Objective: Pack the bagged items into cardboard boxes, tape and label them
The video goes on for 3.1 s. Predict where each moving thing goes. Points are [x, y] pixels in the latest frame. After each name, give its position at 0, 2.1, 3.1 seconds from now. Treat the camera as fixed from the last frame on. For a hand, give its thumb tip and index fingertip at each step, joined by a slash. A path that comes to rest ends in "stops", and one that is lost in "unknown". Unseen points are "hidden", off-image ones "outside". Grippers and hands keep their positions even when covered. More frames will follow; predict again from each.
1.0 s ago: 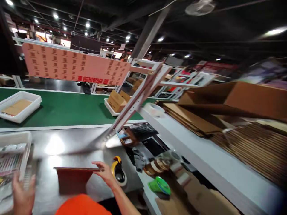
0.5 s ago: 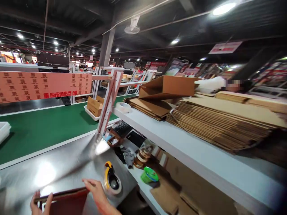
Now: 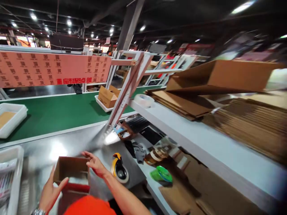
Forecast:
small brown cardboard box: [73, 175] [81, 191] [75, 201]
yellow tape dispenser: [119, 168] hidden [84, 183]
left hand: [65, 176]/[55, 166] [75, 182]/[71, 176] [70, 167]/[73, 181]

